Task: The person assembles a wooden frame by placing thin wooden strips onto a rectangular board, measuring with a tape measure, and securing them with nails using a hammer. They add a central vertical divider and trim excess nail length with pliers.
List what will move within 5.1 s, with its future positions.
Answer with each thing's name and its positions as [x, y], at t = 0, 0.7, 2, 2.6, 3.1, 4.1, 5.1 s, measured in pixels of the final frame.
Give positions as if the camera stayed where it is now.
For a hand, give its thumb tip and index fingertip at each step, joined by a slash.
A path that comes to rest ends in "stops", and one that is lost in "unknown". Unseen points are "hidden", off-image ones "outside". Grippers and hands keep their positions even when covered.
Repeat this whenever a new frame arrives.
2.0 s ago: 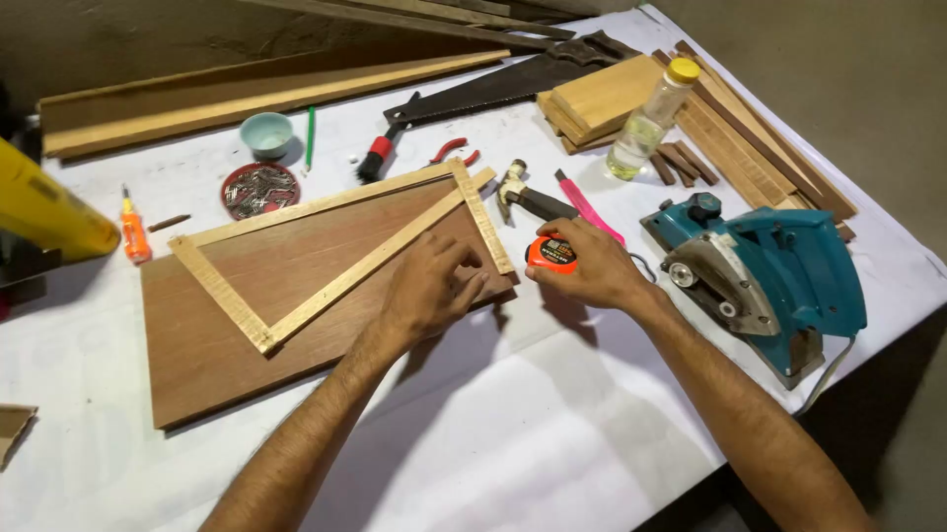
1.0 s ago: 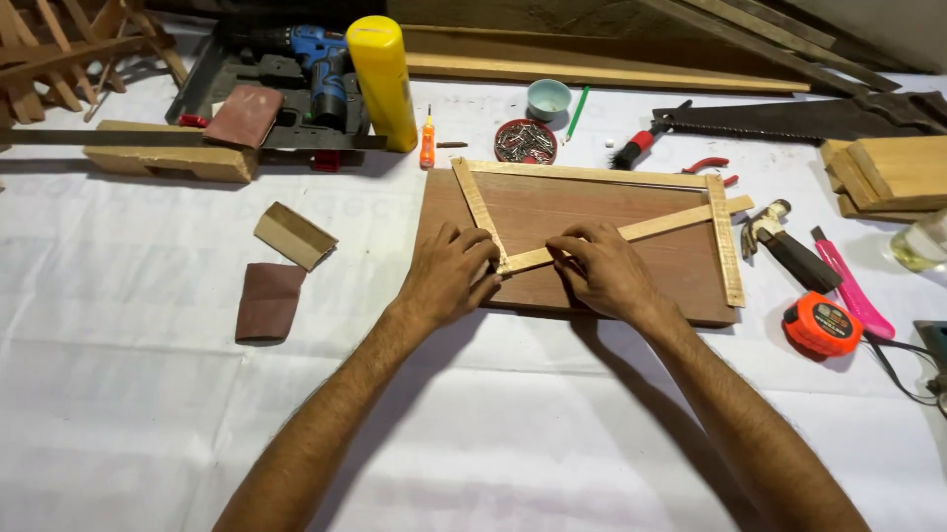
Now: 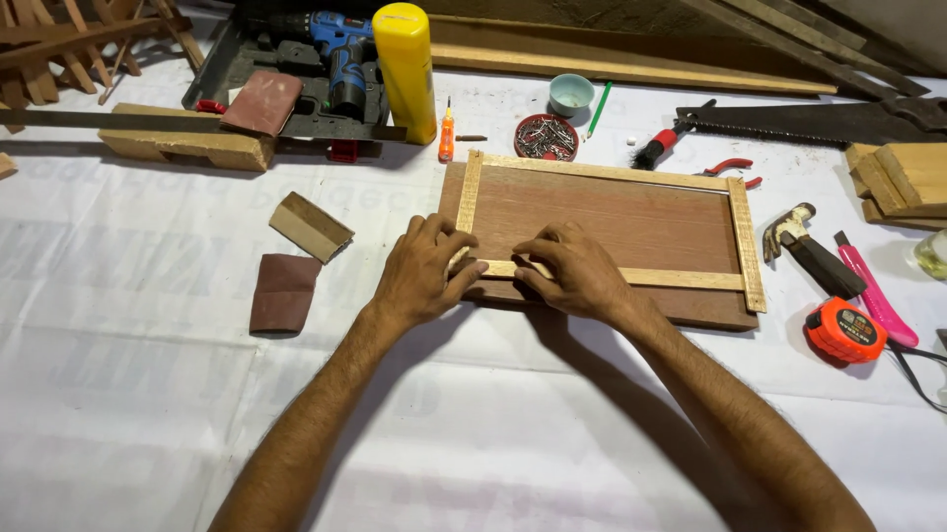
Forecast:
light wooden strip frame: [604, 226] [590, 201] [588, 181] [629, 181] [625, 194] [636, 199] [654, 188]
left hand: [482, 268]/[469, 248] [475, 193]/[453, 184] [480, 182]/[451, 165] [707, 224]/[701, 196] [723, 259]/[706, 241] [724, 289]/[710, 267] [705, 260]/[694, 233]
right hand: [518, 274]/[518, 255] [573, 177]/[573, 166] [575, 169]/[573, 151] [766, 194]/[779, 177] [750, 228]/[766, 192] [749, 225]/[765, 192] [756, 199]/[784, 166]

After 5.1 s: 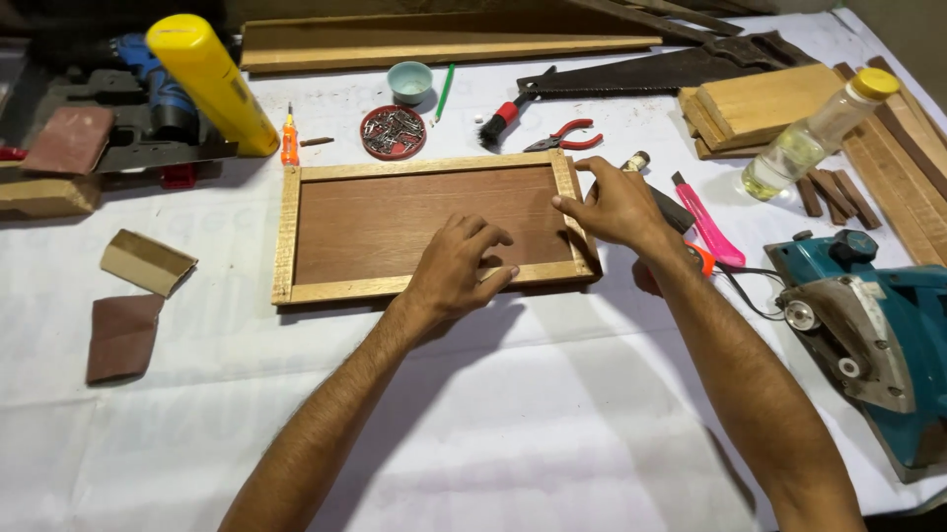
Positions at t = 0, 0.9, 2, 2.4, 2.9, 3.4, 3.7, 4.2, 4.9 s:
orange tape measure: [697, 260] [697, 260] [534, 206] [510, 247] [622, 258] [618, 253] [561, 245] [643, 259] [652, 271]
left hand: [514, 271]/[504, 248] [547, 237]/[537, 230] [507, 189]/[509, 182] [351, 256]/[346, 268] [308, 276]/[296, 289] [327, 262]/[313, 273] [501, 243]/[495, 247] [563, 243]/[556, 232] [407, 161]/[404, 164]
right hand: [559, 204]/[582, 169] [605, 232]/[616, 194] [505, 235]/[516, 157] [476, 256]/[469, 249] [602, 256]/[588, 258] [594, 249]/[587, 251] [531, 264]/[541, 248] [622, 279]/[648, 252] [460, 197]/[466, 190]

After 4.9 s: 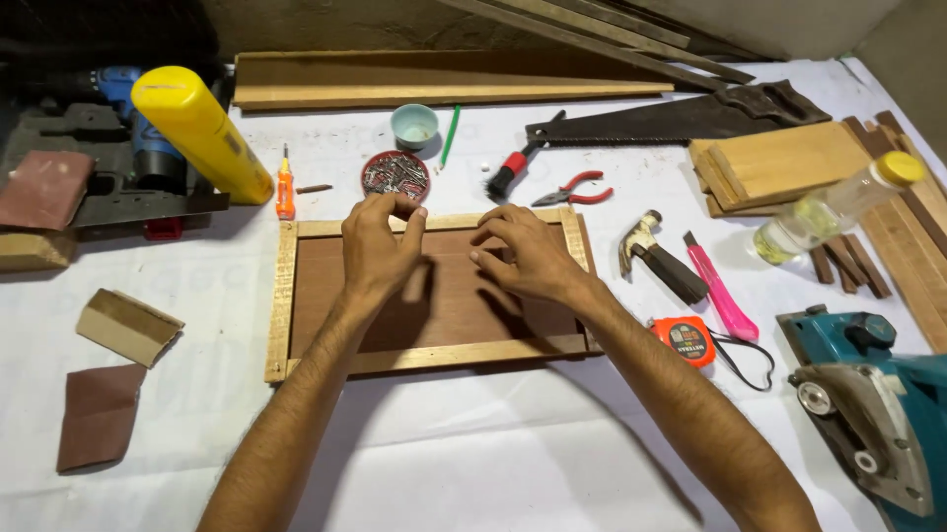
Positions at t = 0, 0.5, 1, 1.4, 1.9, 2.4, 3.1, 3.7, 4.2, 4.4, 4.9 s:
claw hammer with black handle: [661, 262] [661, 262] [661, 262] [661, 262] [661, 262] [661, 262] [649, 237] [649, 244] [648, 244] [650, 244] [680, 239]
small metal nail: hidden hidden hidden [400, 155] [484, 153] [606, 178] [579, 212] [578, 269] [592, 301] [593, 299] [599, 316]
left hand: [418, 212]/[414, 214] [357, 193]/[354, 189] [343, 179]/[342, 171] [370, 154]/[369, 145] [485, 165]/[479, 154] [607, 179]/[603, 175] [580, 213]/[574, 216] [580, 271]/[575, 268] [599, 306]/[592, 301] [597, 302]/[587, 299] [601, 324]/[600, 318]
right hand: [474, 257]/[479, 245] [395, 200]/[402, 192] [399, 185]/[402, 182] [409, 159]/[404, 156] [495, 154]/[491, 136] [616, 181]/[607, 181] [641, 266]/[658, 247] [642, 267]/[661, 253] [642, 265]/[665, 254] [644, 266]/[665, 253] [666, 247]/[678, 252]

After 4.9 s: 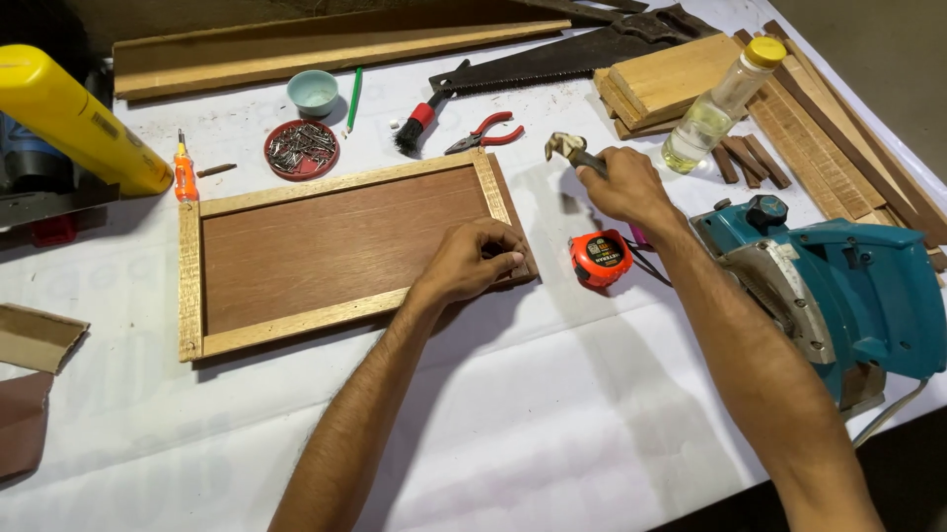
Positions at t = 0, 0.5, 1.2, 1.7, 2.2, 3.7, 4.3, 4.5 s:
claw hammer with black handle: [586, 160] [589, 232] [589, 232] [566, 253] [564, 252] [577, 201] [574, 206] [567, 205]
left hand: [522, 259]/[522, 255] [523, 258]/[523, 248] [527, 271]/[520, 259] [531, 280]/[511, 242] [531, 281]/[509, 241] [519, 286]/[506, 254] [514, 280]/[496, 253] [494, 251]/[486, 249]
right hand: [581, 176]/[595, 181] [588, 259]/[600, 260] [589, 255]/[598, 261] [569, 275]/[587, 280] [569, 271]/[584, 272] [583, 225]/[603, 219] [571, 226]/[596, 201] [589, 294]/[590, 228]

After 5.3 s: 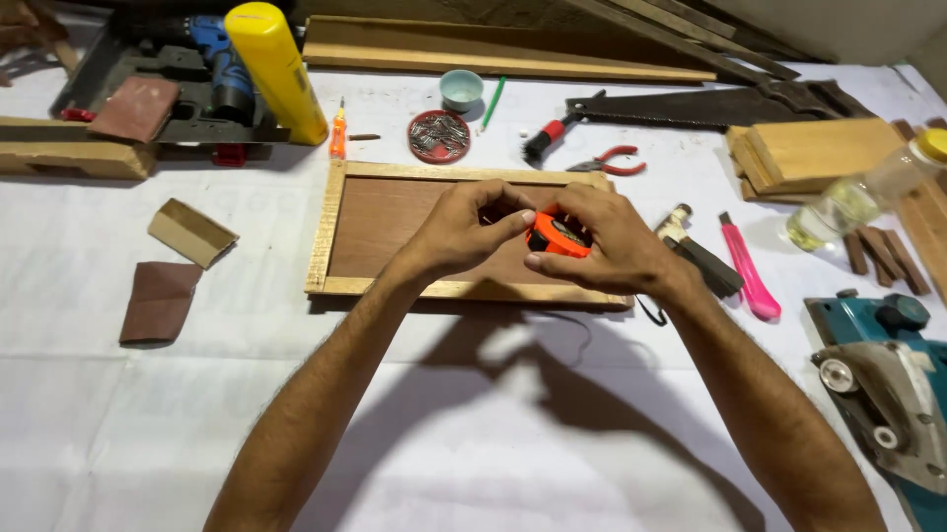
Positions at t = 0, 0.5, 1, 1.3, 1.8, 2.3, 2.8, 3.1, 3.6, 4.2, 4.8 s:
orange tape measure: [558, 236] [411, 68] [623, 107] [673, 126] [680, 95] [680, 71] [685, 135] [722, 124] [717, 155] [692, 166] [692, 166]
left hand: [529, 219]/[529, 213] [399, 164]/[397, 166] [343, 174]/[334, 180] [331, 188]/[327, 193] [317, 165]/[314, 165] [349, 111]/[350, 109] [594, 170]/[589, 172] [663, 155]/[649, 139] [653, 154]/[635, 138] [503, 149]/[491, 147] [353, 156]/[339, 165]
right hand: [532, 267]/[547, 225] [428, 184]/[429, 165] [624, 219]/[612, 200] [659, 226]/[643, 199] [662, 201]/[668, 169] [656, 168]/[662, 164] [646, 193]/[654, 160] [679, 165]/[699, 138] [685, 177]/[704, 145] [575, 172]/[583, 149] [477, 171]/[488, 158]

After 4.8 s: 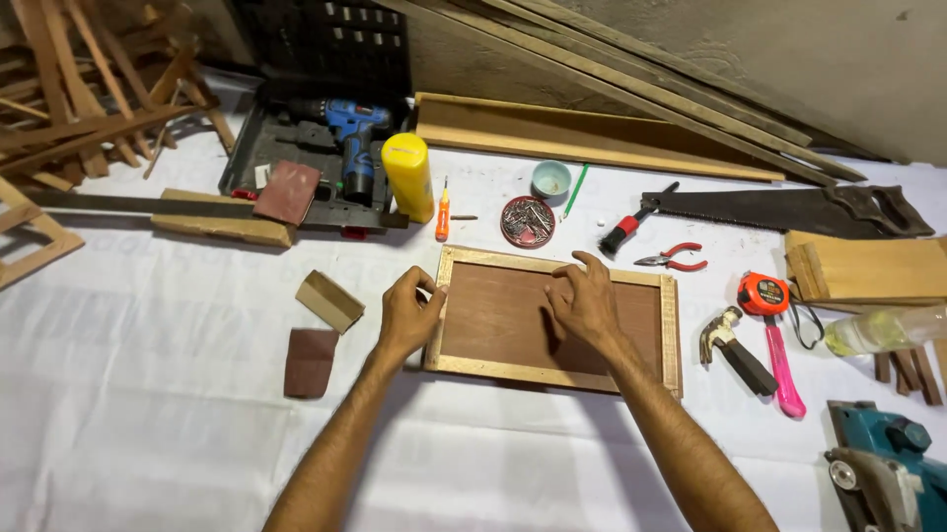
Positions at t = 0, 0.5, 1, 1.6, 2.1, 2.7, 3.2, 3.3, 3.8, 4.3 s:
small metal nail: hidden hidden hidden [518, 239] [507, 283] [397, 289] [401, 300] [402, 302] [406, 314] [406, 314]
left hand: [445, 287]/[432, 293] [487, 246]/[482, 239] [487, 234]/[481, 225] [492, 229]/[489, 226] [500, 279]/[496, 278] [392, 285]/[388, 285] [399, 278]/[395, 266] [416, 274]/[413, 263] [555, 270]/[552, 262] [706, 305]/[697, 299]
right hand: [547, 291]/[558, 277] [529, 251]/[533, 248] [511, 242]/[522, 239] [522, 235]/[524, 245] [511, 284]/[513, 294] [410, 286]/[419, 293] [450, 289]/[458, 299] [468, 292]/[477, 300] [604, 319]/[615, 316] [750, 350]/[759, 341]

